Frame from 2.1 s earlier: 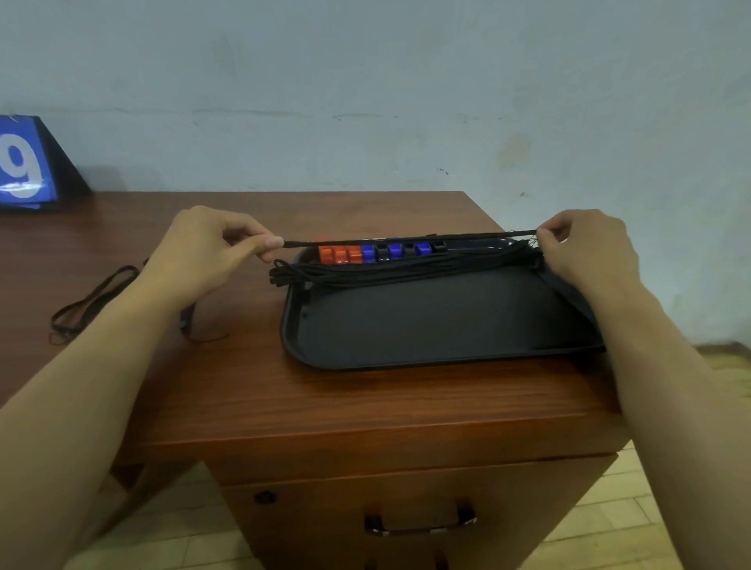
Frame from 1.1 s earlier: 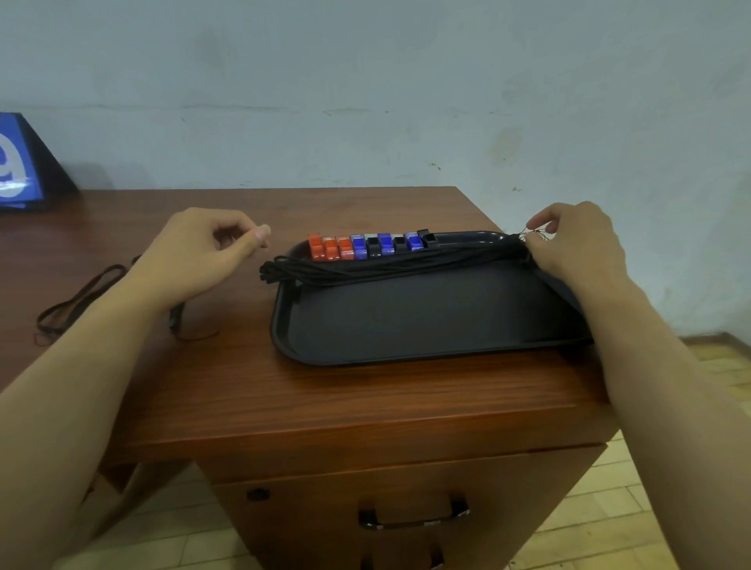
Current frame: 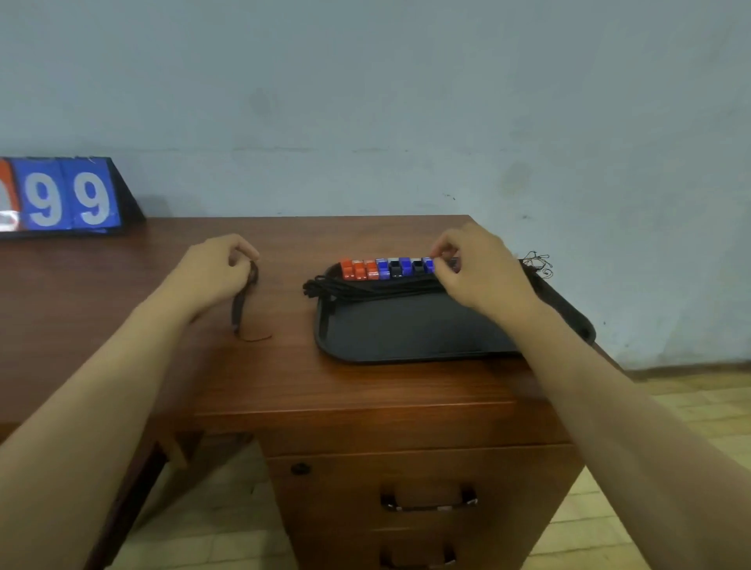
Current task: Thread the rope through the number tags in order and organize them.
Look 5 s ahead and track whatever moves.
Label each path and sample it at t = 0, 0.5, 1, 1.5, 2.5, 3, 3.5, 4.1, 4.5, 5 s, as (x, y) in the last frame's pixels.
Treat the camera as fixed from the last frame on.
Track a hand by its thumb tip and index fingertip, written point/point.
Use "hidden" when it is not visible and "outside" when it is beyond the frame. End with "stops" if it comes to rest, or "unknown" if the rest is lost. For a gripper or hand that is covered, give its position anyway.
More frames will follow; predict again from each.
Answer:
black lanyard cord: (239, 303) (218, 292) (244, 322) (265, 342) (280, 293) (327, 287) (398, 268) (415, 259) (417, 270) (419, 278)
left hand: (247, 256)/(261, 257) (241, 322)/(236, 322) (253, 302)/(252, 314) (283, 323)/(287, 328) (242, 288)/(233, 322) (237, 290)/(226, 319) (274, 271)/(280, 279) (294, 258)/(295, 256) (305, 270)/(305, 268) (306, 269)/(309, 273)
right hand: (436, 258)/(431, 257) (375, 286)/(369, 284) (309, 316)/(314, 295) (286, 331)/(290, 324) (430, 264)/(426, 272) (497, 266)/(490, 275) (527, 252)/(528, 263) (537, 250)/(537, 255) (534, 256)/(535, 259) (529, 263)/(532, 263)

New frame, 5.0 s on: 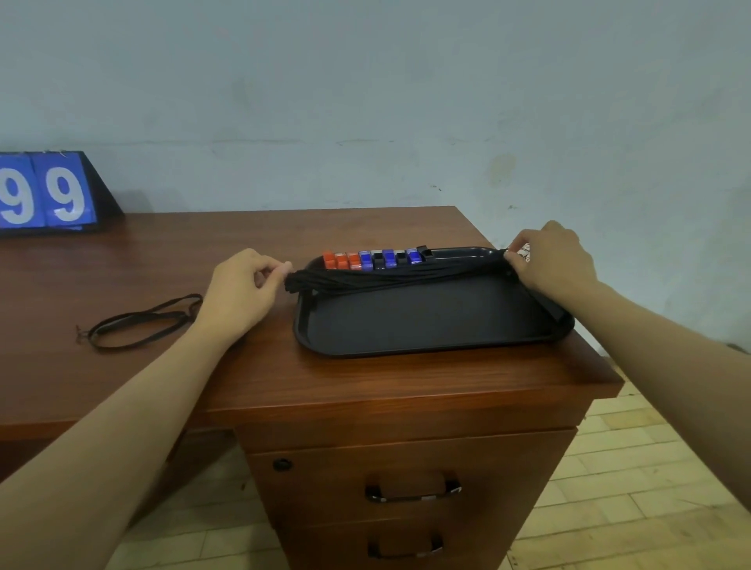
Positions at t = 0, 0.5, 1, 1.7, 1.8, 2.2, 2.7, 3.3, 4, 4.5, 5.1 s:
black lanyard cord: (153, 321) (153, 321) (153, 321) (153, 321) (108, 344) (137, 336) (133, 341) (164, 342) (196, 327) (271, 300) (305, 275)
left hand: (285, 263)/(288, 267) (236, 235)/(253, 251) (110, 307)/(134, 294) (68, 337)/(99, 320) (86, 341)/(103, 323) (114, 323)/(112, 321) (146, 286)/(143, 310) (223, 280)/(234, 294) (235, 258)/(249, 258) (275, 278)/(273, 311) (230, 273)/(222, 300)
right hand: (510, 253)/(514, 253) (422, 244)/(427, 249) (324, 271)/(333, 275) (310, 283)/(312, 290) (314, 283)/(316, 292) (316, 291)/(315, 298) (302, 292)/(304, 299) (225, 302)/(242, 291) (276, 296)/(293, 306) (308, 287)/(317, 292) (413, 258)/(417, 267)

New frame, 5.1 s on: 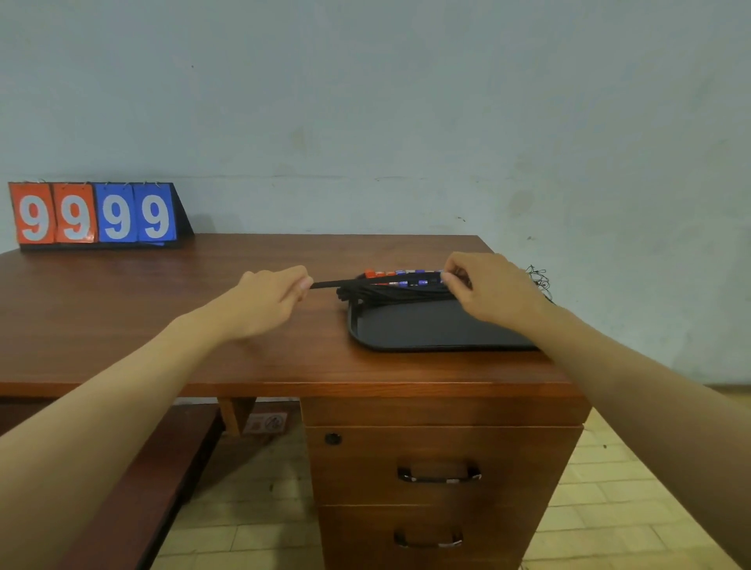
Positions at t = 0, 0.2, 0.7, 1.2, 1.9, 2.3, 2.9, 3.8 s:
black lanyard cord: (370, 281) (382, 280) (415, 282) (436, 281) (436, 283) (435, 284) (438, 287) hidden
left hand: (306, 280)/(299, 300) (297, 281)/(291, 300) (306, 288)/(303, 300) (336, 279)/(328, 285) (340, 286)/(340, 283) (342, 287)/(341, 287) (344, 288)/(334, 285) (359, 306)/(345, 314)
right hand: (446, 274)/(448, 281) (475, 272)/(476, 279) (529, 273)/(530, 279) (545, 275)/(542, 277) (543, 273)/(535, 274) (538, 275)/(534, 275) (540, 277)/(542, 277) (546, 306)/(561, 317)

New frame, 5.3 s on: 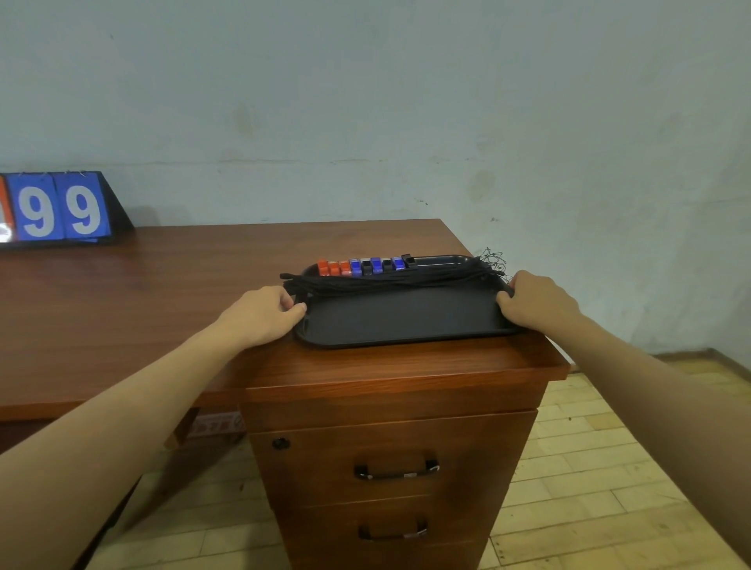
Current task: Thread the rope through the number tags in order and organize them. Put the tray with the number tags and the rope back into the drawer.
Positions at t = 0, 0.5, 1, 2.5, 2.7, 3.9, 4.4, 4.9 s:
black plastic tray: (406, 303) (405, 302) (362, 310) outside outside outside outside outside
left hand: (304, 303)/(291, 308) (303, 302)/(292, 317) (249, 313)/(237, 332) outside outside outside outside outside
right hand: (503, 291)/(518, 292) (504, 291)/(518, 295) (473, 295)/(482, 311) outside outside outside outside/(67, 569) outside

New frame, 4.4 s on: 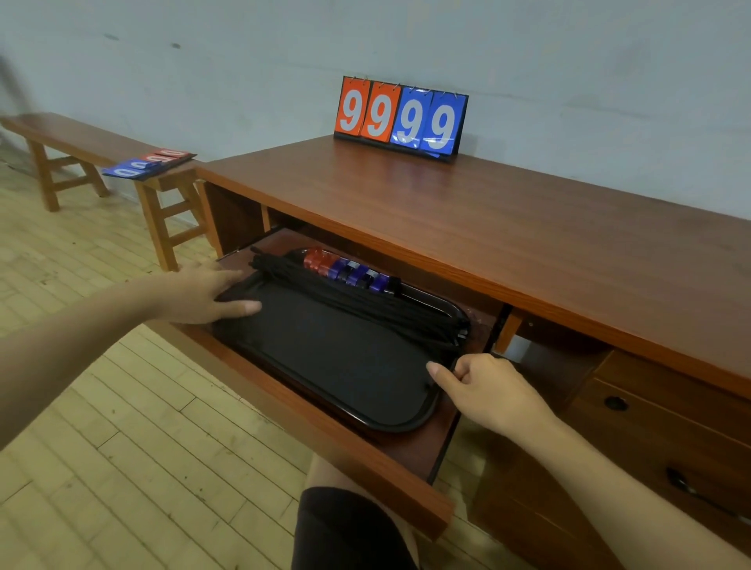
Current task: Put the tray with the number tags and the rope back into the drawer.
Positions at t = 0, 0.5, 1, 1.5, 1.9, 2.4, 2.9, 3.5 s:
black plastic tray: (338, 341) (346, 340) (353, 337) (368, 317) (397, 296) (397, 296) (397, 296) hidden
wooden pull-out drawer: (317, 374) (321, 369) (328, 361) (336, 338) (346, 321) (355, 314) (368, 309) (387, 308)
left hand: (264, 303)/(244, 279) (249, 385)/(287, 298) (270, 371)/(297, 302) (299, 340)/(300, 305) (327, 320)/(334, 265) (347, 323)/(368, 241) (367, 309)/(388, 230) (394, 284)/(396, 234)
right hand: (429, 360)/(461, 396) (429, 371)/(462, 406) (429, 372)/(460, 398) (426, 335)/(458, 350) (405, 361)/(443, 350) (418, 349)/(446, 322) (451, 335)/(480, 298) (469, 310)/(492, 293)

